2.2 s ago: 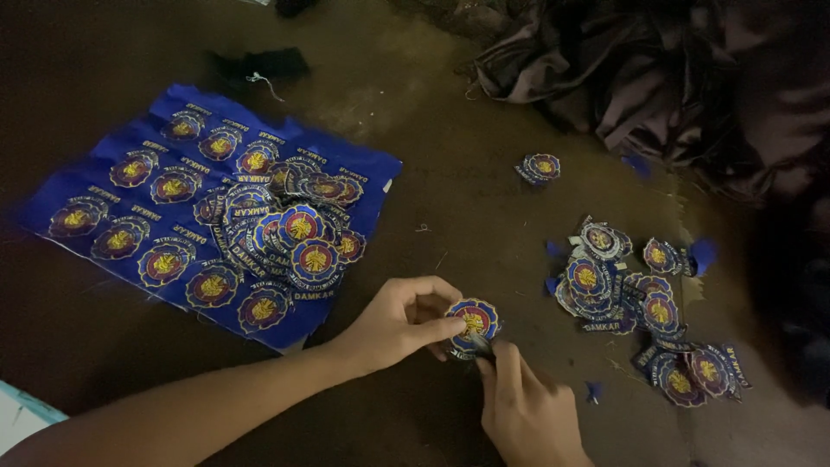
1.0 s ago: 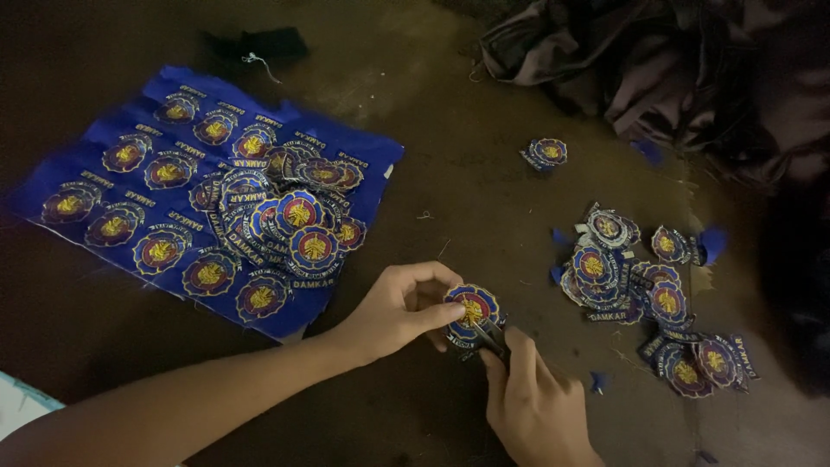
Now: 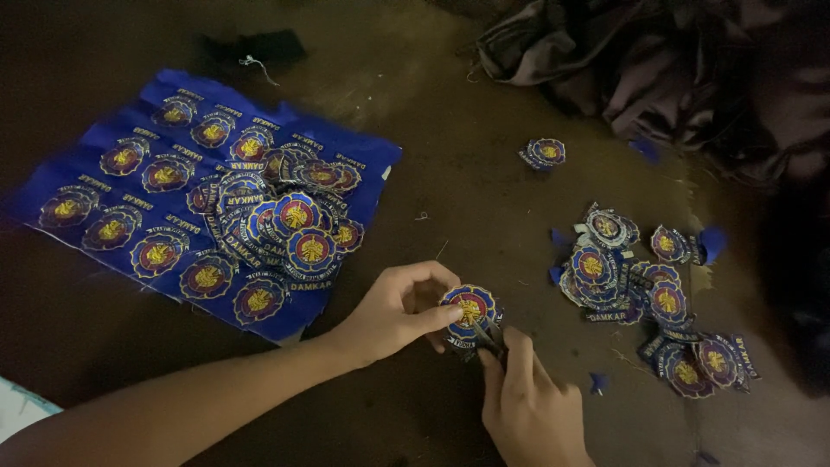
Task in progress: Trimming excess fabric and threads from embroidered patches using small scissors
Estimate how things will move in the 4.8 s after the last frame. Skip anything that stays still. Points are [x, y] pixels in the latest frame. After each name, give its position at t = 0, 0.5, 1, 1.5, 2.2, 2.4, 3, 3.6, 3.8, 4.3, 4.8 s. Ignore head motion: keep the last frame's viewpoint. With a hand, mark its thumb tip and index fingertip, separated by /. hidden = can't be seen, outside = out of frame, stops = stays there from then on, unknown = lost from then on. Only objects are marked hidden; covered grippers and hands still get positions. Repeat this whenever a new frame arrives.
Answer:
embroidered DAMKAR patch: [469, 317] [470, 321] [472, 320] [473, 319] [468, 314] [468, 315] [473, 313] [475, 299] [472, 285] stops
small thread snips: [490, 339] [490, 341] [489, 342] [488, 339] [504, 337] [515, 340] [530, 351] [536, 347] [498, 342] [491, 340] [486, 333]
left hand: [458, 317]/[465, 300] [461, 322]/[467, 304] [458, 319]/[466, 301] [460, 320]/[467, 301] [456, 310]/[462, 296] [456, 315]/[460, 298] [463, 326]/[472, 312] [462, 338]/[477, 305] [463, 328]/[473, 293] stops
right hand: [490, 354]/[507, 337] [490, 356]/[505, 343] [490, 358]/[499, 342] [486, 358]/[500, 345] [503, 356]/[514, 344] [494, 351]/[509, 324] [497, 346]/[492, 355] [507, 344]/[524, 327] [492, 357]/[512, 333] [488, 358]/[503, 328] [497, 348]/[506, 324]

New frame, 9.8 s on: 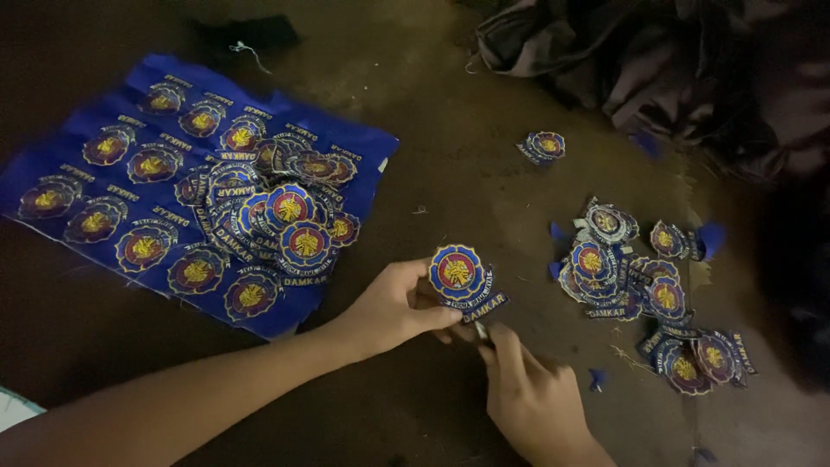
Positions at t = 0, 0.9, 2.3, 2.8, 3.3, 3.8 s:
embroidered DAMKAR patch: [462, 280] [457, 304] [465, 308] [466, 316] stops
small thread snips: [484, 333] [535, 351] [497, 331] [488, 331] stops
left hand: [453, 320]/[462, 298] [462, 336]/[471, 316] [460, 304]/[465, 313] [463, 314]/[457, 326] stops
right hand: [489, 352]/[495, 332] [494, 342]/[492, 346] [499, 343]/[512, 320] [496, 340]/[506, 326] stops

